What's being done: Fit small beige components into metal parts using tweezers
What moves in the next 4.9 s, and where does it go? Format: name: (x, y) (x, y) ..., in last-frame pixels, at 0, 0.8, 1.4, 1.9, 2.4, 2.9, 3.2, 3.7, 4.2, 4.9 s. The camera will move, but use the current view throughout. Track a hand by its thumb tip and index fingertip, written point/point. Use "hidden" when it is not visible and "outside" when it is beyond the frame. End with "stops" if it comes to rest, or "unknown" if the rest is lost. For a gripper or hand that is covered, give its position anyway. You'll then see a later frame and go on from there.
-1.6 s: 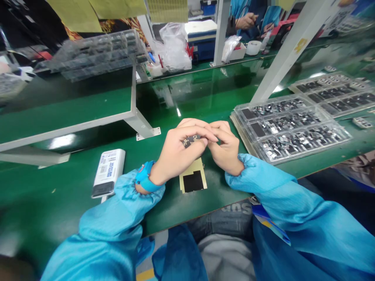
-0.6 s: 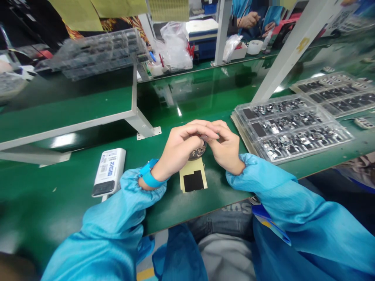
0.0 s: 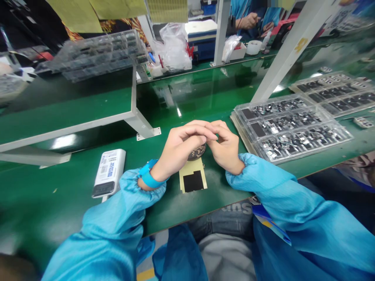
left hand: (207, 138)/(217, 139) (208, 137)/(217, 140) (207, 138)/(216, 139) (207, 137)/(217, 140) (206, 138)/(217, 140) (204, 137)/(217, 139) (206, 135)/(218, 136) (215, 135)/(220, 129) stops
right hand: (202, 135)/(202, 134) (202, 135)/(202, 134) (202, 136)/(202, 134) (202, 136)/(203, 135) (202, 136)/(202, 134) (202, 135)/(201, 134) (202, 136)/(198, 133) (205, 136)/(196, 128) stops

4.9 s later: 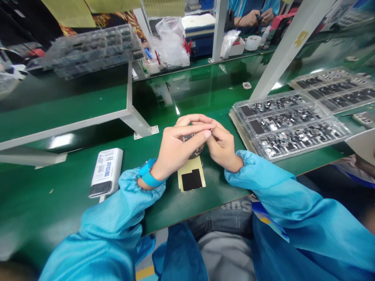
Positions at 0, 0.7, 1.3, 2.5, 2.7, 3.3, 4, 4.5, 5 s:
black tweezers: hidden hidden hidden (199, 130) (199, 130) (200, 130) (200, 131) (200, 132) (213, 117)
left hand: (213, 134)/(217, 127) (213, 133)/(217, 124) (212, 133)/(217, 124) (202, 121)/(203, 113) (202, 121)/(203, 114) (201, 121)/(204, 118) (202, 121)/(206, 119) (204, 122)/(207, 117) (190, 115)/(197, 133)
right hand: (203, 133)/(194, 129) (202, 132)/(194, 126) (202, 132)/(194, 125) (195, 140)/(195, 152) (194, 141)/(195, 152) (193, 141)/(193, 149) (193, 141)/(194, 147) (194, 141)/(195, 150) (213, 126)/(200, 139)

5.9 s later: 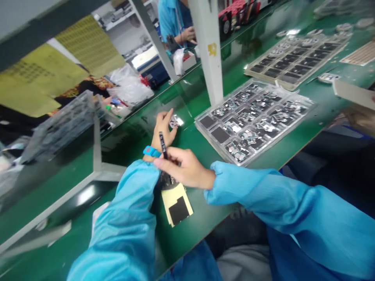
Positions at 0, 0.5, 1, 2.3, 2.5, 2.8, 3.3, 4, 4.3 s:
black tweezers: (165, 153) (165, 174) (170, 183) (165, 183) (166, 182) (165, 183) (164, 180) (161, 180) (213, 143)
small white and silver square part: (173, 122) (154, 199) (164, 207) (165, 202) (165, 202) (163, 201) (157, 196) (149, 191) (145, 192)
left hand: (177, 128)/(174, 110) (159, 191)/(157, 184) (170, 195)/(170, 194) (171, 196)/(168, 190) (170, 196)/(168, 190) (168, 196)/(166, 189) (158, 192)/(162, 181) (149, 189)/(150, 178) (153, 190)/(146, 178)
right hand: (151, 164)/(168, 167) (159, 189)/(163, 184) (166, 199)/(170, 191) (157, 201)/(163, 192) (158, 201)/(163, 193) (156, 202)/(162, 193) (155, 197)/(162, 186) (152, 177)/(165, 175) (194, 150)/(202, 151)

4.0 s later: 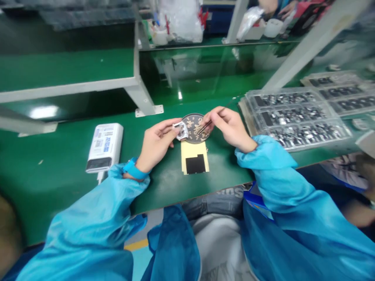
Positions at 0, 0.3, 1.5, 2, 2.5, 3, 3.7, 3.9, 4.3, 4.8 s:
black tweezers: (206, 125) (300, 110) (192, 127) (213, 118) (205, 126) (205, 126) (205, 125) (205, 125) (205, 126) (205, 129)
small white and silver square part: (181, 130) (186, 128) (182, 156) (181, 139) (183, 135) (184, 133) stops
small dark metal insert plate: hidden hidden (186, 138) (193, 129) (186, 136) stops
left hand: (181, 130)/(179, 121) (183, 133)/(175, 120) (190, 136)/(189, 143) (182, 130)/(189, 133) (180, 132)/(185, 127) (191, 140)/(188, 125) (192, 143)/(187, 125) (192, 143)/(187, 125) (190, 141)/(187, 125) (192, 140)/(189, 128)
right hand: (209, 115)/(206, 124) (280, 107)/(268, 116) (186, 132)/(180, 128) (195, 125)/(196, 127) (189, 137)/(194, 141) (190, 133)/(200, 140) (190, 133)/(200, 140) (190, 133)/(200, 140) (190, 133)/(200, 141) (187, 138)/(189, 131)

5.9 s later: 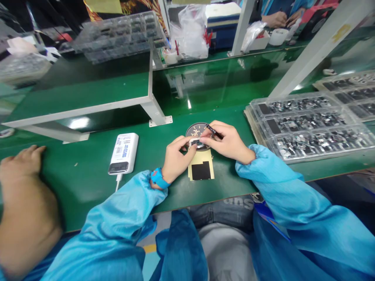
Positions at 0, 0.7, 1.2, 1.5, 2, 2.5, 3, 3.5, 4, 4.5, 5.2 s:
black tweezers: (214, 132) (214, 130) (213, 127) (210, 129) (206, 126) (207, 126) (207, 126) (206, 126) stops
small white and silver square part: (197, 144) (190, 137) (209, 106) (216, 95) stops
small dark metal insert plate: (197, 143) (188, 136) hidden hidden hidden hidden hidden hidden hidden hidden hidden
left hand: (196, 145)/(199, 138) (188, 139)/(189, 132) unknown
right hand: (201, 139)/(202, 138) (207, 130)/(206, 133) (208, 129)/(208, 133) (205, 130)/(204, 131) (203, 129)/(202, 127) (203, 127)/(201, 126) (203, 128)/(201, 126) stops

